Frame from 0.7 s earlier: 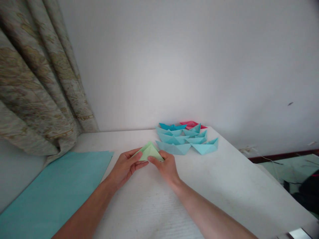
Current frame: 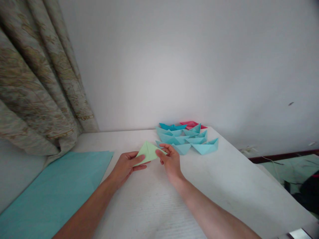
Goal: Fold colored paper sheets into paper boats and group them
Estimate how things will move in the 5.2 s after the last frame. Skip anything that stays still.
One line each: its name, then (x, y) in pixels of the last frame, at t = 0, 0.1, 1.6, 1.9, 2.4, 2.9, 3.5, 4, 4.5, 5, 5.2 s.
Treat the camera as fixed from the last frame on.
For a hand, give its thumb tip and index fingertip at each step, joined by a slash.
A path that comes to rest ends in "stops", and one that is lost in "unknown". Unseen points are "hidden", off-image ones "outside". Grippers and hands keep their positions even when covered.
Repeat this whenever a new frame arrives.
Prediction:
light green folded paper boat: (148, 153) (144, 160) (150, 166) (148, 165) (144, 156) (140, 149) (145, 160) (145, 161) (150, 178) (149, 175) (147, 168)
left hand: (146, 156)/(149, 154) (146, 155)/(148, 153) (151, 163)/(151, 168) (149, 160)/(149, 168) (143, 153)/(142, 160) (141, 150)/(141, 156) (150, 165)/(140, 177) (145, 157)/(139, 172) (150, 171)/(139, 183) (150, 165)/(142, 179) (148, 160)/(142, 174)
right hand: (156, 149)/(159, 146) (152, 153)/(156, 149) (151, 155)/(152, 160) (149, 156)/(150, 161) (146, 159)/(148, 162) (152, 154)/(150, 156) (151, 156)/(152, 158) (149, 158)/(151, 162) (151, 156)/(155, 165) (154, 151)/(157, 163) (147, 159)/(153, 167)

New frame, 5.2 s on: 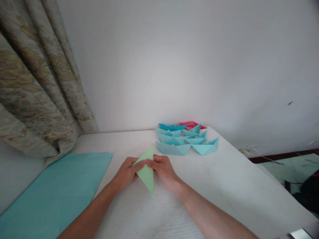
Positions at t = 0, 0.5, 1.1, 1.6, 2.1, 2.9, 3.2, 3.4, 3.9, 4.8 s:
light green folded paper boat: (147, 169) (143, 156) (143, 155) (144, 153) (143, 153) (145, 154) (145, 162) (146, 162) (145, 167) (147, 172)
left hand: (148, 161)/(142, 175) (139, 150)/(135, 165) (151, 165)/(149, 174) (150, 164)/(149, 174) (150, 164)/(150, 172) (140, 150)/(141, 154) (142, 154)/(142, 160) (143, 155)/(141, 162) (146, 159)/(141, 169) (149, 163)/(144, 174)
right hand: (147, 160)/(153, 168) (144, 163)/(151, 170) (158, 149)/(159, 156) (155, 151)/(158, 160) (152, 154)/(156, 163) (140, 171)/(145, 178) (144, 162)/(148, 171) (146, 160)/(151, 171) (150, 156)/(157, 168) (148, 158)/(152, 164)

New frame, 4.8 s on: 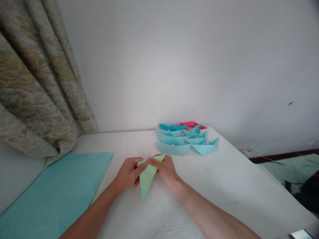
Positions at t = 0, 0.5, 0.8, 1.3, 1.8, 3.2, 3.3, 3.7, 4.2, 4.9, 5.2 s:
light green folded paper boat: (148, 173) (146, 169) (145, 161) (143, 161) (141, 162) (147, 156) (147, 157) (147, 160) (143, 168) (143, 174) (142, 167)
left hand: (149, 163)/(145, 174) (145, 156)/(143, 170) (141, 152)/(140, 164) (142, 152)/(146, 156) (141, 151)/(148, 156) (142, 156)/(143, 151) (141, 158)/(144, 152) (145, 156)/(146, 148) (145, 156)/(147, 158) (146, 159)/(147, 165) (144, 156)/(144, 161)
right hand: (148, 158)/(152, 164) (146, 162)/(149, 166) (153, 152)/(155, 160) (150, 157)/(150, 163) (149, 158)/(149, 164) (156, 155)/(152, 151) (155, 153)/(152, 152) (151, 156)/(153, 150) (147, 161)/(147, 165) (149, 158)/(148, 164) (150, 158)/(150, 164)

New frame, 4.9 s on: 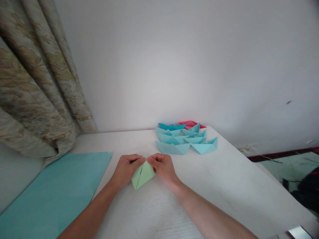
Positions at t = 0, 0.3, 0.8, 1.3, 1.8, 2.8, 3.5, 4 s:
light green folded paper boat: (143, 173) (141, 167) (147, 164) (142, 160) (149, 171) (147, 159) (148, 161) (148, 165)
left hand: (146, 158)/(146, 164) (143, 156)/(143, 160) (146, 161)/(145, 166) (142, 156)/(140, 164) (151, 172)/(146, 180) (149, 162)/(148, 168) (151, 163)/(150, 169) (152, 168)/(147, 176)

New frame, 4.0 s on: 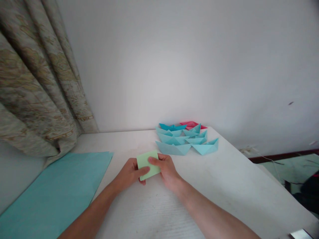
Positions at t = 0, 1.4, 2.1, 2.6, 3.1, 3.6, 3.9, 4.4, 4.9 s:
light green folded paper boat: (149, 165) (144, 157) (144, 153) (143, 159) (143, 160) (145, 153) (148, 156) (146, 166) (145, 168)
left hand: (152, 169)/(148, 176) (144, 156)/(141, 167) (150, 162)/(150, 164) (143, 154)/(145, 155) (144, 156)/(145, 155) (140, 150)/(139, 148) (145, 158)/(143, 150) (148, 159)/(149, 162) (146, 157)/(148, 162)
right hand: (149, 159)/(148, 161) (149, 157)/(156, 166) (151, 154)/(156, 163) (147, 162)/(154, 167) (149, 157)/(153, 164) (155, 153)/(156, 158) (157, 151)/(156, 156) (152, 156)/(152, 159) (152, 155)/(152, 161)

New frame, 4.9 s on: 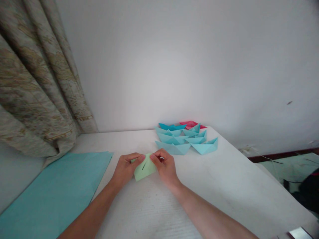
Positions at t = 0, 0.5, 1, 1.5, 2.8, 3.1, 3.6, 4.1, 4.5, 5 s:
light green folded paper boat: (145, 167) (142, 164) (142, 155) (144, 153) (146, 155) (146, 157) (147, 157) (147, 154) (145, 152) (142, 149)
left hand: (145, 156)/(147, 162) (141, 152)/(144, 153) (127, 144)/(127, 148) (126, 144)/(127, 146) (142, 153)/(143, 147) (143, 154)/(143, 147) (144, 153)/(143, 149) (146, 155)/(146, 153) (147, 157)/(146, 158) (145, 155)/(144, 154)
right hand: (152, 155)/(152, 161) (155, 153)/(154, 158) (162, 149)/(161, 154) unknown

